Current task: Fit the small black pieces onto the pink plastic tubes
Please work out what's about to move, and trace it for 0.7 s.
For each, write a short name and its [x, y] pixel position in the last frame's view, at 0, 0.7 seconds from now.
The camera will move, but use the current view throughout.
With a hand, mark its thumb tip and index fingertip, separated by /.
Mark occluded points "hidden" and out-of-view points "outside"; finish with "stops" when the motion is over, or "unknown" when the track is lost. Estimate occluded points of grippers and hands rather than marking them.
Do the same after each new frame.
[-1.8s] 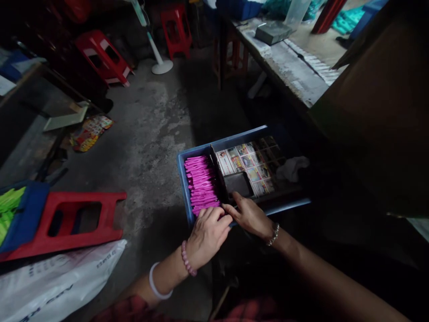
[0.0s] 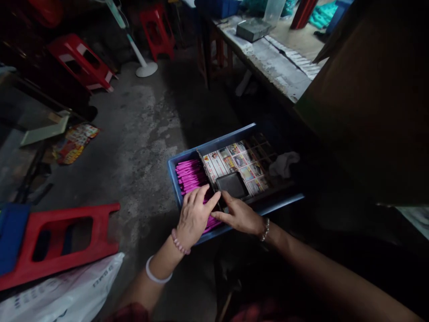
right hand: [213, 212]/[215, 197] [235, 190]/[238, 185]

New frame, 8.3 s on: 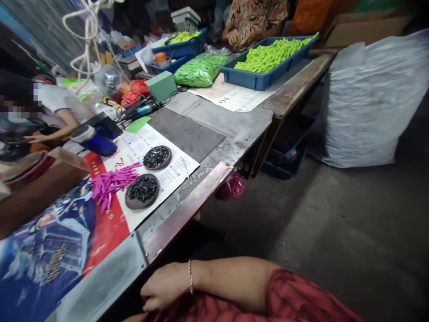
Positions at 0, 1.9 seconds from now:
right hand: [143, 315]/[153, 304] outside

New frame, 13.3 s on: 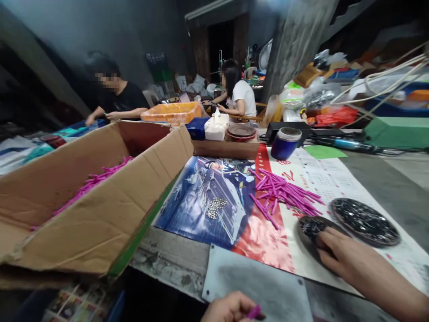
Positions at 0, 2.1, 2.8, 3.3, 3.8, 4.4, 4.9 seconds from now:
pink plastic tube: hidden [282, 296] [272, 314] [271, 318] [273, 321] [265, 316] [259, 312]
small black piece: hidden hidden [282, 312] [277, 318] outside [270, 315] [263, 310]
right hand: [317, 246]/[325, 256] [295, 296]/[289, 302] [287, 307]/outside outside/[273, 315] [281, 315]/outside [277, 315]/outside [326, 284]/[328, 294]

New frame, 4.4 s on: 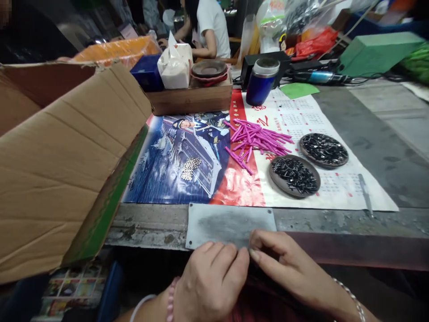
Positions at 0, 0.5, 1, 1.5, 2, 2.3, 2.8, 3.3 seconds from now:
pink plastic tube: [237, 250] [232, 249] [224, 246] [226, 244] [227, 244] [227, 245] [225, 249] [219, 242]
small black piece: [241, 249] [235, 246] [228, 242] [229, 241] [230, 241] [230, 242] [228, 245] [222, 238]
left hand: [243, 262]/[250, 252] [224, 250]/[236, 251] [219, 247]/[227, 248] [220, 245]/[228, 246] [220, 246]/[228, 247] [220, 246]/[229, 249] [217, 249]/[225, 249] [215, 242]/[222, 243]
right hand: [247, 247]/[263, 263] [288, 211]/[288, 218] [299, 187]/[295, 188] [298, 178]/[296, 183] [297, 176]/[296, 182] [269, 177]/[269, 183] [201, 162]/[202, 162] [200, 161]/[204, 161]

